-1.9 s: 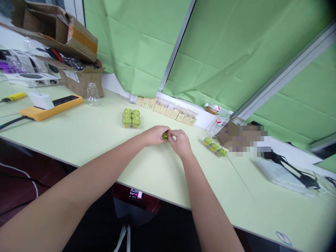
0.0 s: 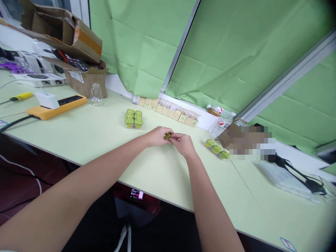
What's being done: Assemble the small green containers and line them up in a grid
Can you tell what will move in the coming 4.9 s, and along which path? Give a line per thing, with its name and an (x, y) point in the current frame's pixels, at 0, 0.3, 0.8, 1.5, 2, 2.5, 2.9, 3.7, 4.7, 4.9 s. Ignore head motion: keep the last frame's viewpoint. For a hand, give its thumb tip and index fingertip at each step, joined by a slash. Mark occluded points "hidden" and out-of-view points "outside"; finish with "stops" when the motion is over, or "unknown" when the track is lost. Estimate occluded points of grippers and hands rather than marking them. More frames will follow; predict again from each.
green container lid: (167, 136) (171, 133) (174, 133) (174, 133) (175, 130) (178, 128) (176, 128) (168, 124) (169, 126) (170, 126)
left hand: (169, 142)/(174, 138) (172, 140)/(176, 133) (169, 136)/(173, 133) (169, 136)/(175, 131) (176, 138)/(178, 126) (176, 128)/(176, 127) (174, 124)/(173, 126) (166, 120)/(166, 123) (168, 122)/(168, 124) (169, 122)/(168, 124)
right hand: (171, 139)/(168, 139) (170, 135)/(174, 133) (173, 133)/(173, 133) (173, 133)/(174, 132) (175, 131)/(176, 131) (175, 129)/(174, 128) (176, 127)/(174, 130) (172, 134)/(178, 130) (175, 131)/(177, 128) (174, 131)/(177, 126)

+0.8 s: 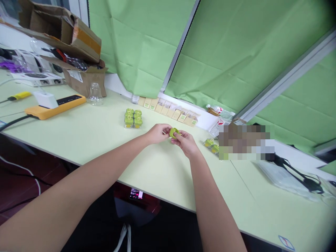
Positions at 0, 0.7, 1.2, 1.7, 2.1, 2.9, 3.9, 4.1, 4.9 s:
green container lid: (174, 132) (174, 132) (175, 130) (178, 128) (176, 127) (168, 123) stops
left hand: (170, 135)/(173, 133) (170, 136)/(175, 130) (176, 138)/(178, 125) (176, 127)/(176, 127) (174, 124)/(173, 126) (166, 120)/(166, 122) (168, 122)/(168, 124) stops
right hand: (173, 133)/(173, 133) (173, 132)/(174, 132) (175, 130)/(176, 131) (175, 129)/(174, 128) (177, 127)/(174, 130) (172, 133)/(178, 129) (175, 131)/(177, 127) (174, 131)/(177, 125) (171, 130)/(174, 123)

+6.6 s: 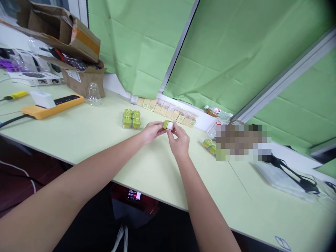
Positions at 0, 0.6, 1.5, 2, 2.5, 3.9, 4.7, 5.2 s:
right hand: (168, 131)/(171, 122) (173, 129)/(174, 126) (174, 131)/(171, 127) (173, 132)/(171, 127) (175, 135)/(177, 129) (178, 137)/(178, 128) stops

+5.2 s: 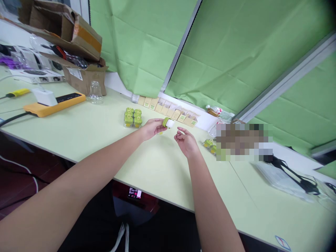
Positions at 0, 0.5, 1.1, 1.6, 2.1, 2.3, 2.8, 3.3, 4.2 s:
green container lid: (165, 122) (165, 122) (165, 122) (170, 127) (172, 131) stops
small white cylindrical insert: (170, 123) (170, 124) (170, 123) (173, 130) (174, 135) stops
left hand: (166, 122)/(167, 121) (166, 122)/(168, 121) (166, 122)/(167, 121) (171, 124)/(169, 126) (173, 128)/(171, 130) (173, 129)/(171, 130) (171, 128)/(170, 130) stops

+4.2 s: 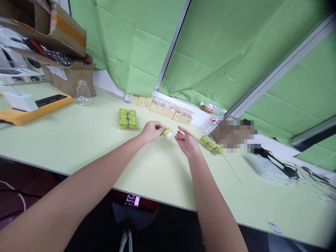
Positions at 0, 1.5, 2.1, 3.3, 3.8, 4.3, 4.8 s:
green container lid: (167, 132) (165, 143) (165, 143) (172, 132) (168, 136) (165, 137) (166, 138)
small white cylindrical insert: (170, 135) (167, 146) (167, 146) hidden hidden hidden hidden
left hand: (166, 128)/(165, 130) (169, 131)/(170, 131) (164, 128)/(164, 128) (166, 144)/(167, 136) (167, 145)/(168, 139) (166, 145)/(166, 139) (167, 146)/(169, 139)
right hand: (179, 138)/(180, 127) (172, 131)/(177, 127) (172, 130)/(176, 126) (175, 127)/(174, 128) (169, 133)/(167, 132) (168, 134)/(165, 133) (167, 135)/(165, 135)

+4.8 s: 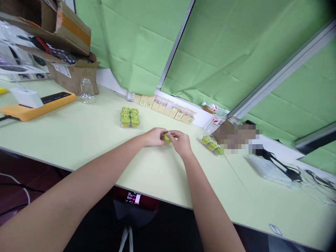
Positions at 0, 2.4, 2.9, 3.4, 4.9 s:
green container lid: (167, 137) (117, 108) stops
small clear plastic cup: (167, 141) (117, 113) stops
green container lid: (219, 150) (218, 151) (208, 157) (168, 136) (179, 134)
small clear plastic cup: hidden (216, 154) (207, 161) (167, 141) (159, 129)
left hand: (168, 145)/(170, 138) (119, 92)/(117, 89) (182, 147)/(185, 141) (172, 145)/(173, 133) (165, 132)/(164, 122)
right hand: (169, 134)/(167, 134) (217, 147)/(219, 146) (210, 154)/(211, 156) (169, 134)/(171, 137) (180, 128)/(178, 131)

